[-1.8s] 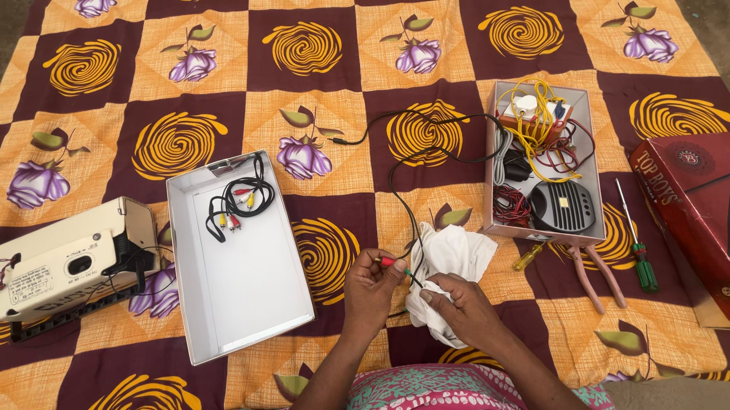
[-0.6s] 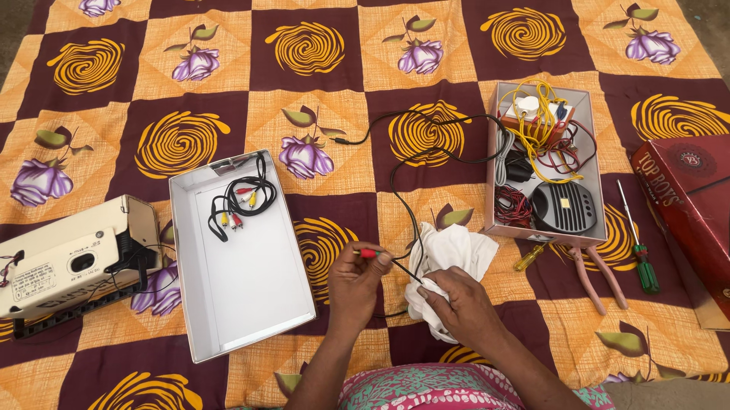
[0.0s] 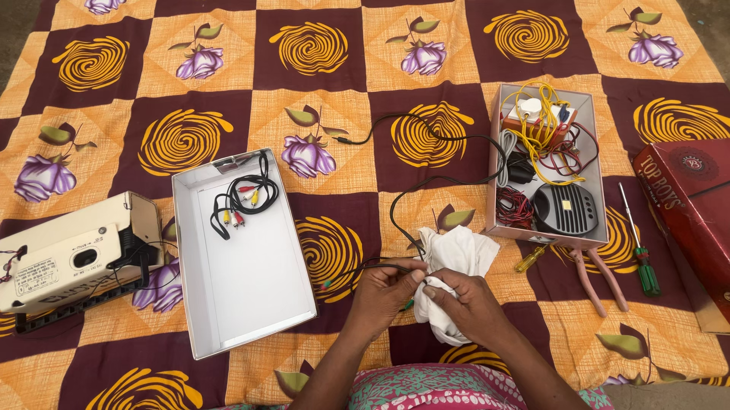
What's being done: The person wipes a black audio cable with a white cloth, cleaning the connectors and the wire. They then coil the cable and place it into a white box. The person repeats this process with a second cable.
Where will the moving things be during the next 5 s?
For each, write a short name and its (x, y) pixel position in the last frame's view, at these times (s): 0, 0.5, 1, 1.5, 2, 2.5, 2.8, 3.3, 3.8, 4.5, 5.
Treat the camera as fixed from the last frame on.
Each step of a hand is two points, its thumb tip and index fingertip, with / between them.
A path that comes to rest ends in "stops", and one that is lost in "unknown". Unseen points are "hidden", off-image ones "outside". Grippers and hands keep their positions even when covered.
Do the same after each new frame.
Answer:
black audio cable with red and green plugs: (396, 223) (407, 259) (395, 250) (394, 254) (396, 255) (398, 250) (397, 245) (396, 253) (403, 250) (394, 238) (393, 240)
left hand: (415, 271)/(418, 261) (377, 252)/(380, 246) (360, 240)/(368, 242) (403, 266)/(402, 274) (411, 273)/(409, 278) (382, 254)/(385, 258) (401, 261)/(402, 266) (393, 259)/(395, 265) (397, 259)/(400, 260) (403, 259)/(412, 266) (398, 256)/(401, 262)
right hand: (431, 290)/(424, 289) (438, 293)/(430, 289) (429, 301)/(420, 296) (458, 263)/(443, 258) (417, 291)/(417, 277) (497, 249)/(485, 241) (430, 290)/(420, 266) (448, 265)/(452, 255) (438, 284)/(437, 265) (440, 296)/(423, 281) (435, 300)/(419, 284)

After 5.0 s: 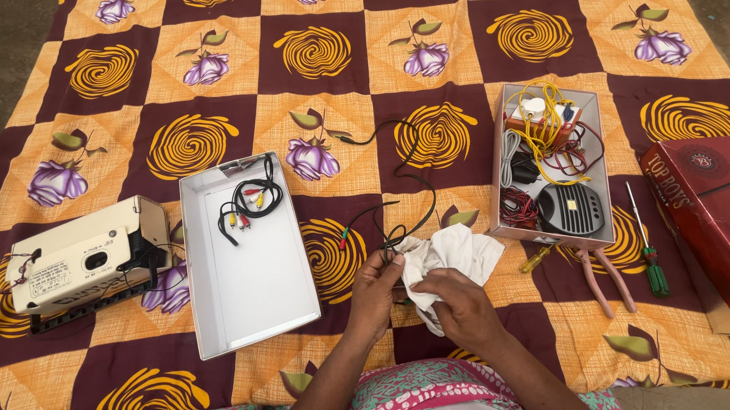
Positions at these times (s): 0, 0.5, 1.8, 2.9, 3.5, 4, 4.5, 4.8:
white cloth: (447, 266) (445, 272) (444, 281) (440, 283) (442, 280) (444, 278) (443, 279) (449, 278)
left hand: (399, 255)/(402, 261) (407, 260)/(410, 263) (412, 261)/(413, 263) (404, 259)/(408, 256) (403, 256)/(408, 252) (429, 279)/(429, 276) (420, 266)/(417, 271) (414, 263)/(411, 269)
right hand: (436, 298)/(421, 283) (432, 281)/(426, 263) (427, 281)/(418, 273) (441, 293)/(432, 274) (423, 293)/(423, 273) (441, 275)/(435, 280) (441, 294)/(430, 286) (469, 281)/(471, 268)

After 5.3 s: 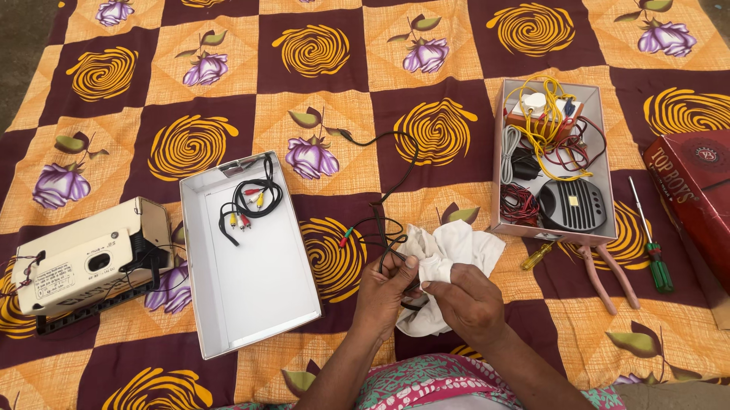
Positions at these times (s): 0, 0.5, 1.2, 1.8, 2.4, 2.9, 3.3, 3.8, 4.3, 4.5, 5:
left hand: (413, 260)/(414, 271) (409, 257)/(413, 260) (421, 267)/(415, 255) (419, 268)/(408, 242) (420, 269)/(407, 240) (425, 270)/(409, 244) (418, 263)/(402, 239) (405, 257)/(405, 243) (413, 258)/(426, 258) (413, 258)/(426, 258) (418, 265)/(425, 258)
right hand: (435, 289)/(431, 282) (442, 276)/(437, 261) (440, 282)/(433, 273) (431, 278)/(425, 267) (441, 283)/(431, 271) (437, 282)/(433, 274) (435, 288)/(435, 275) (446, 280)/(439, 276) (440, 281)/(432, 280) (438, 280)/(433, 272) (434, 284)/(428, 270)

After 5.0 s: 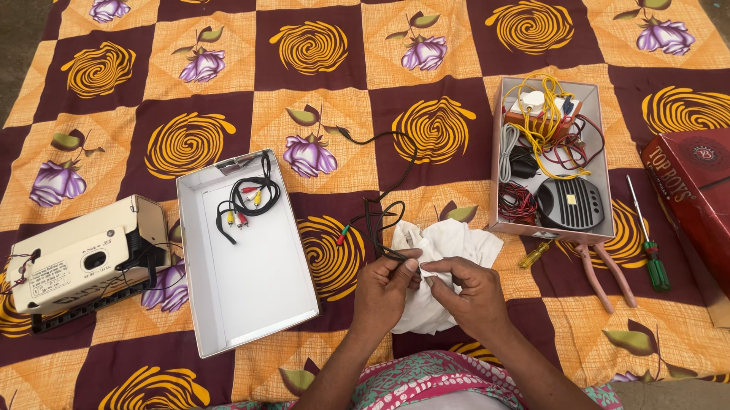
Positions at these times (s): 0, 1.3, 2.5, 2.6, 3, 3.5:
black audio cable with red and green plugs: (379, 236) (378, 231) (383, 235) (382, 236) (386, 225) (388, 220)
white cloth: (441, 273) (443, 271) (448, 275) (452, 272) (444, 269) (459, 276)
left hand: (416, 262)/(423, 256) (413, 252)/(413, 265) (409, 248)/(415, 258) (410, 246)/(413, 261) (408, 235)/(405, 247) (300, 178)/(317, 182)
right hand: (432, 282)/(426, 268) (421, 278)/(420, 261) (470, 265)/(459, 258) (493, 255)/(480, 243) (425, 269)/(425, 255) (492, 278)/(491, 265)

